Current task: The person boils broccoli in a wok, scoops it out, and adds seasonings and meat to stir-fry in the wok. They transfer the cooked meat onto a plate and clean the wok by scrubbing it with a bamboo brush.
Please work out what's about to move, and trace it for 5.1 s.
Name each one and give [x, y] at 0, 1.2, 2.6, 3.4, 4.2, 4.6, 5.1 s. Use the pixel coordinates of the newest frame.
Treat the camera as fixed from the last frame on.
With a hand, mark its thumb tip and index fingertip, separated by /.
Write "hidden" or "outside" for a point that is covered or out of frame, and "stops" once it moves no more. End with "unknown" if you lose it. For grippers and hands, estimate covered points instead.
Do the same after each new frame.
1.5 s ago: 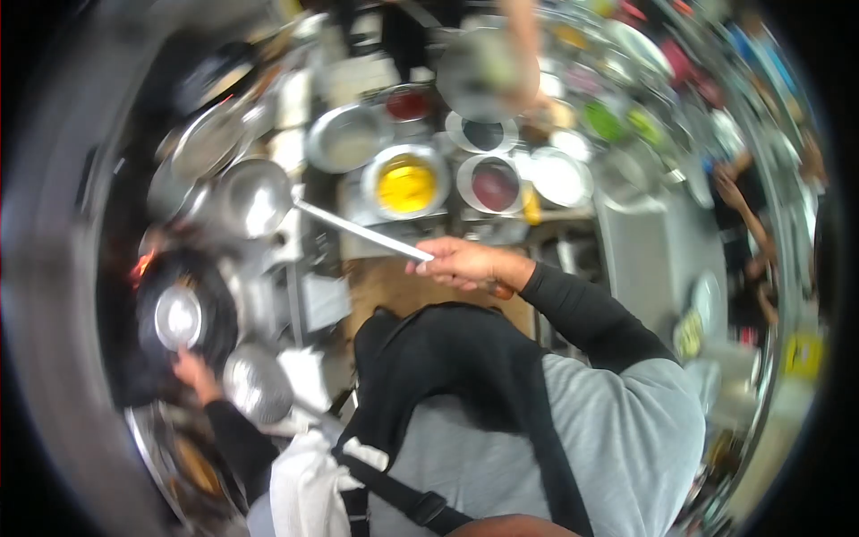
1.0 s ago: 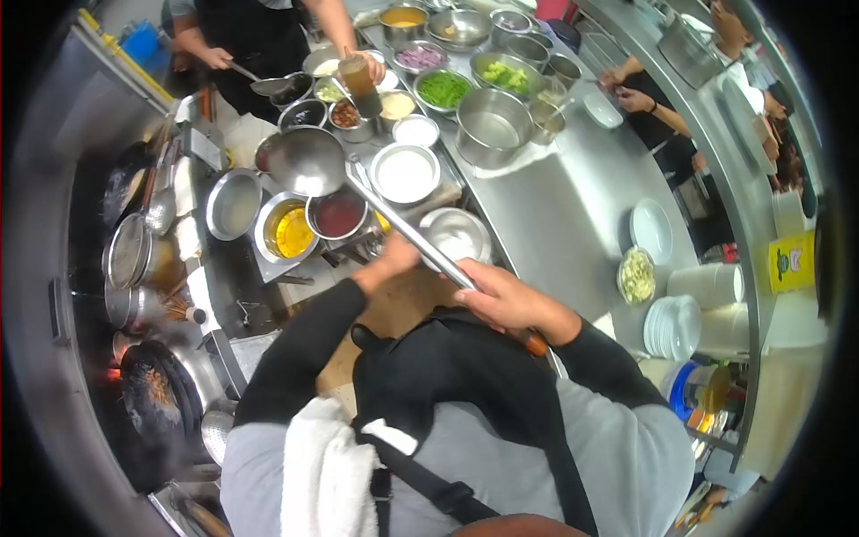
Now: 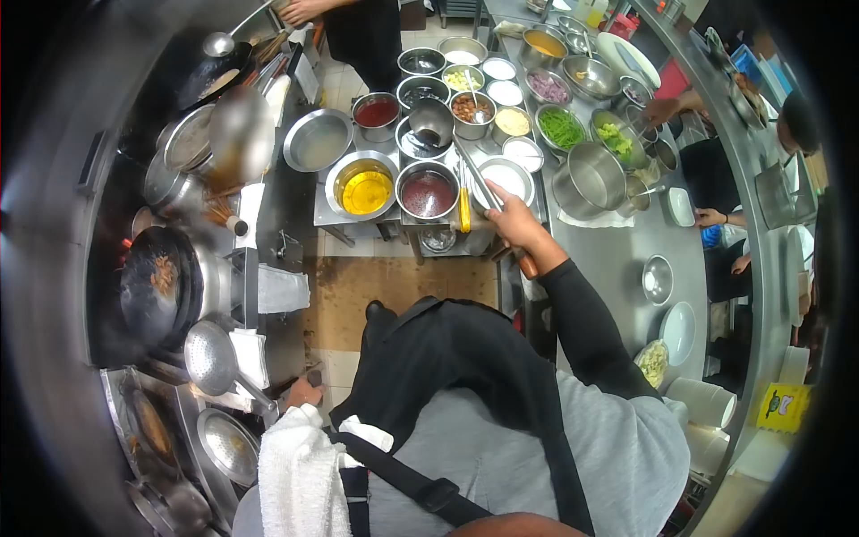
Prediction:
long steel ladle with wooden handle: [468, 164] [167, 206] [461, 124] [156, 241] [410, 82] [433, 85] [424, 80]
dark folded cloth: [314, 379] [162, 393] [349, 182] [208, 348] [240, 303] [248, 303] [258, 327]
left hand: [324, 387]/[307, 379] [159, 407]/[158, 367] [370, 208]/[372, 185] [205, 340]/[209, 335] [233, 289]/[235, 286] [237, 285]/[238, 283] [257, 315]/[258, 317]
right hand: [492, 215]/[487, 182] [215, 236]/[195, 208] [476, 158]/[477, 136] [194, 256]/[181, 242] [409, 124]/[419, 96] [432, 116]/[443, 95] [431, 112]/[436, 93]

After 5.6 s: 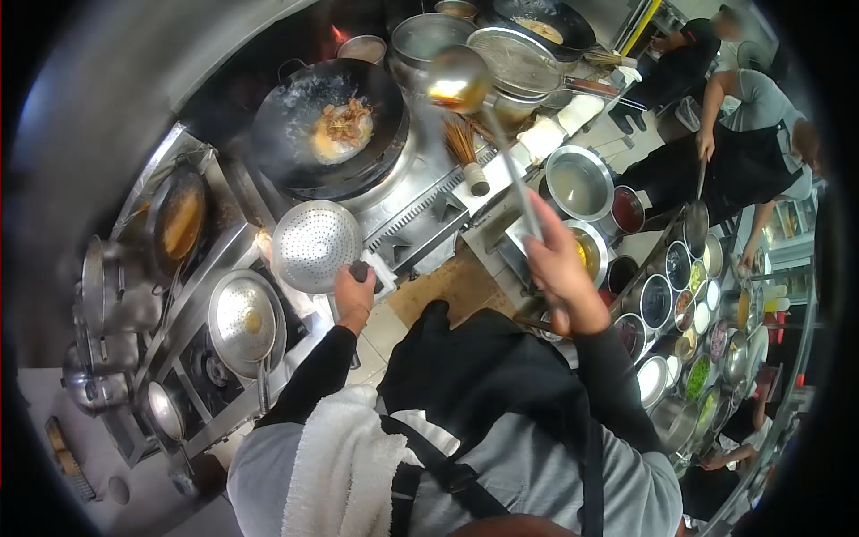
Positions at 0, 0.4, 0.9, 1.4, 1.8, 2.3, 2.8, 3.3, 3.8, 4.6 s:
long steel ladle with wooden handle: [510, 168] [411, 156] [676, 380] [681, 497] [687, 477] [691, 448] [669, 495] [642, 520] [642, 505] [660, 444]
sauce squeeze bottle: [675, 348] [675, 348] [675, 348] [687, 346] [617, 218] [406, 127] [697, 321] [699, 364] [690, 355] [677, 343]
small metal spoon: [691, 307] [691, 307] [691, 307] [691, 307] [691, 307] [691, 307] [691, 307] [691, 307] [674, 355] [687, 348]
left hand: [372, 269]/[351, 267] [367, 273]/[331, 260] [620, 364]/[636, 345] [684, 360]/[686, 340] [625, 205]/[619, 199] [411, 107]/[417, 113] [695, 344]/[703, 320] [695, 374]/[713, 362] [701, 375]/[695, 372] [713, 347]/[707, 350]
right hand: [531, 242]/[535, 194] [435, 217]/[434, 183] [636, 435]/[643, 418] [646, 506]/[653, 500] [659, 482]/[665, 476] [658, 460]/[663, 452] [637, 502]/[642, 497] [616, 524]/[619, 520] [615, 509]/[619, 506] [633, 481]/[640, 468]

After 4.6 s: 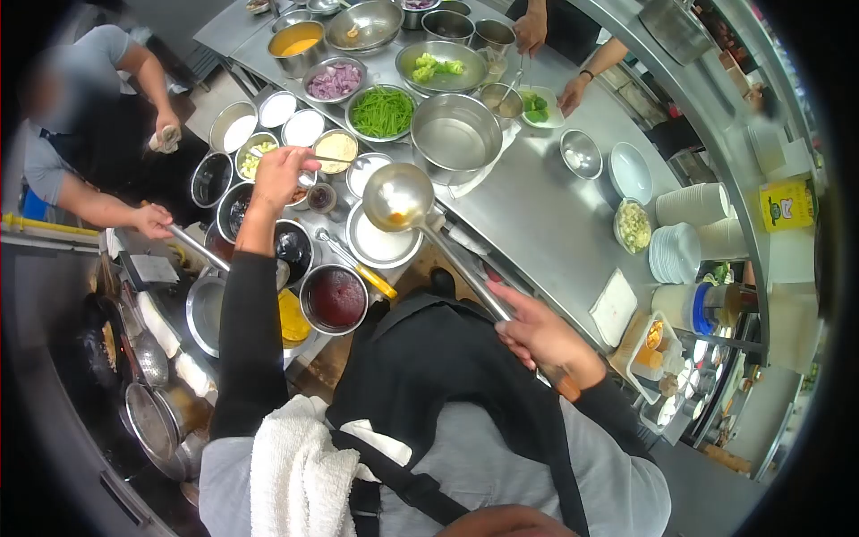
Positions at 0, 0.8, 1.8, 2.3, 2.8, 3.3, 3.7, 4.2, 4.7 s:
long steel ladle with wooden handle: [456, 262] [436, 254] [291, 151] [408, 133] [387, 103] [479, 115] [475, 113] [364, 117] [401, 118]
small metal spoon: [336, 161] [309, 148] [284, 140] [289, 170] [291, 168] [291, 168] [291, 168] [291, 168] [284, 184]
pinch of chopped pale green vegetables: hidden hidden hidden hidden hidden hidden hidden [263, 119] [345, 90]
left hand: [308, 152]/[318, 155] [277, 145]/[286, 147] [256, 152]/[267, 152] [249, 150]/[256, 145] [382, 170]/[370, 164] [261, 146]/[262, 143] [270, 149]/[270, 148] [269, 121]/[261, 121] [253, 168]/[240, 173]
right hand: [507, 334]/[496, 289] [483, 325]/[473, 280] [329, 194]/[317, 158] [442, 186]/[431, 146] [445, 161]/[418, 119] [520, 173]/[508, 136] [524, 172]/[510, 134] [405, 147]/[383, 123] [452, 151]/[428, 130]

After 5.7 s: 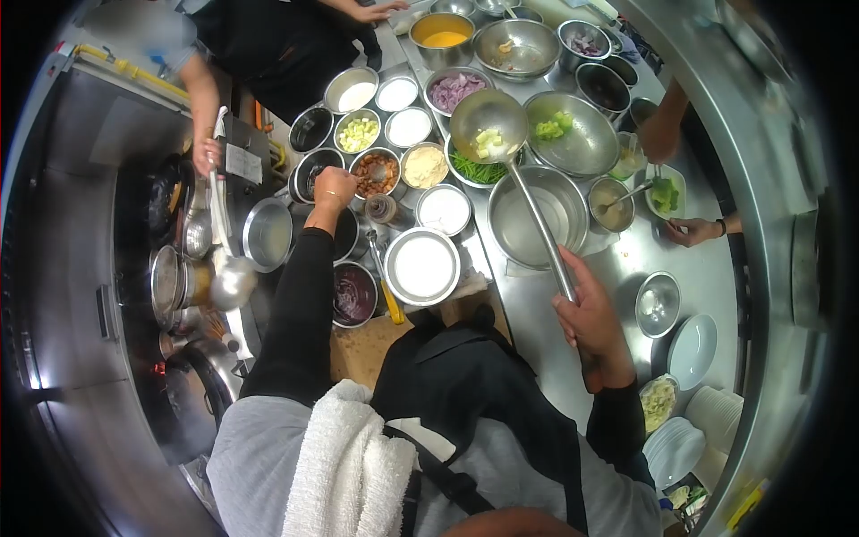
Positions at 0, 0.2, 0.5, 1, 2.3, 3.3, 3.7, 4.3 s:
long steel ladle with wooden handle: [533, 211] [527, 214] [505, 206] [429, 204] [186, 394] [175, 379] [193, 388] [188, 399]
dark folded cloth: hidden hidden hidden hidden [261, 443] [224, 434] [212, 413] [218, 399]
small metal spoon: [366, 179] [372, 183] [373, 188] [352, 161] hidden hidden hidden hidden
pinch of chopped pale green vegetables: [487, 141] [483, 143] [458, 143] [385, 158] [180, 411] hidden hidden hidden
left hand: [353, 177]/[350, 179] [356, 186]/[353, 187] [360, 194]/[359, 199] [331, 177]/[329, 180] [261, 444]/[261, 451] [215, 433]/[221, 425] [203, 411]/[210, 405] [212, 403]/[216, 398]
right hand: [557, 302]/[561, 251] [553, 301]/[555, 250] [532, 287]/[532, 238] [456, 259]/[450, 219] [206, 390]/[193, 384] [183, 365]/[174, 370] [187, 375]/[193, 377] [189, 381]/[183, 389]

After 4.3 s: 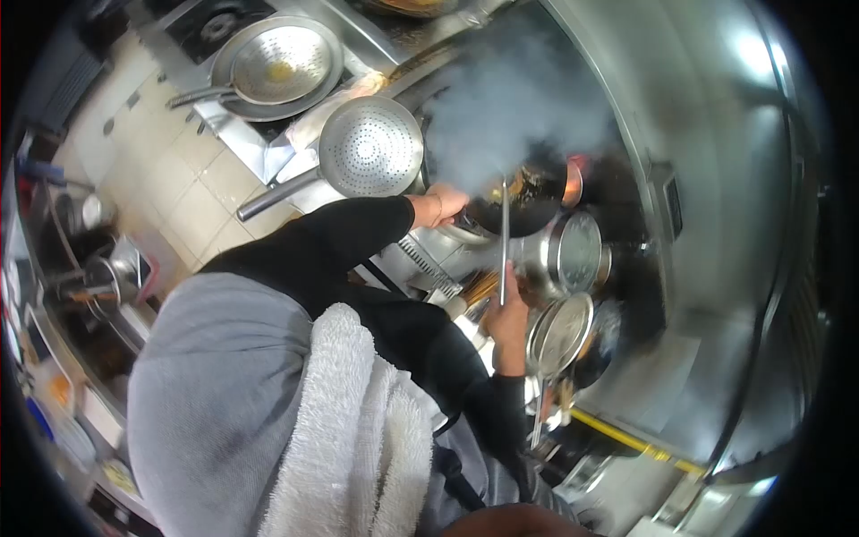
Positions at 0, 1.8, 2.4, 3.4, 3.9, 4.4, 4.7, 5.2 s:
long steel ladle with wooden handle: [505, 235] [564, 276] [514, 294] [261, 533] [249, 520] [239, 520] [246, 527] [356, 468]
dark folded cloth: [456, 212] [342, 193] [366, 207] [281, 497] [277, 502] [274, 505] [272, 502] [295, 390]
left hand: [466, 200]/[460, 209] [364, 168]/[354, 196] [391, 201]/[370, 220] [270, 500]/[273, 492] [274, 507]/[269, 498] [271, 510]/[268, 502] [266, 508]/[268, 501] [297, 403]/[300, 397]
right hand: [499, 294]/[512, 262] [557, 281]/[558, 278] [481, 318]/[507, 310] [207, 509]/[230, 528] [200, 496]/[223, 515] [197, 503]/[220, 515] [201, 515]/[222, 518] [296, 500]/[326, 485]

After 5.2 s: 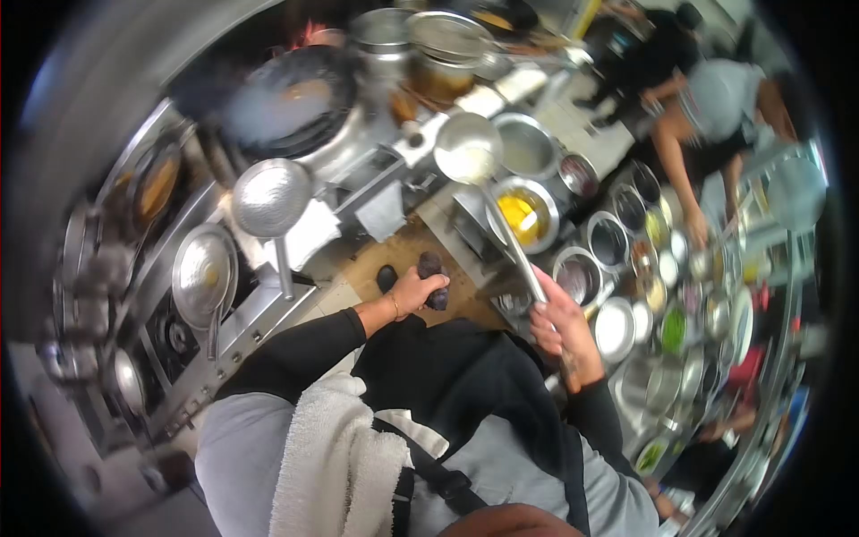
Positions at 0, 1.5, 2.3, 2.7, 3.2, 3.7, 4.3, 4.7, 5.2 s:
long steel ladle with wooden handle: [503, 226] [325, 87] [323, 90] [326, 88] [328, 90] [337, 78] [349, 68] [322, 99] [335, 97]
dark folded cloth: [434, 279] [290, 145] [293, 140] [306, 174] [296, 156] [289, 147] [278, 136] [305, 153] [293, 157]
large black wok: [294, 103] [294, 103] [290, 109] [295, 120] [290, 111] [285, 109] [286, 111] [300, 114] [289, 123]
left hand: [445, 279]/[447, 278] [279, 128]/[296, 140] [294, 127]/[297, 127] [302, 157]/[306, 160] [293, 142]/[299, 142] [286, 140]/[290, 145] [275, 131]/[278, 136] [315, 145]/[321, 148] [296, 148]/[301, 152]
right hand: [538, 307]/[532, 268] [376, 100]/[351, 82] [384, 98]/[352, 80] [386, 101]/[357, 82] [390, 97]/[357, 83] [388, 104]/[367, 81] [393, 98]/[384, 79] [341, 114]/[337, 107] [370, 95]/[358, 95]

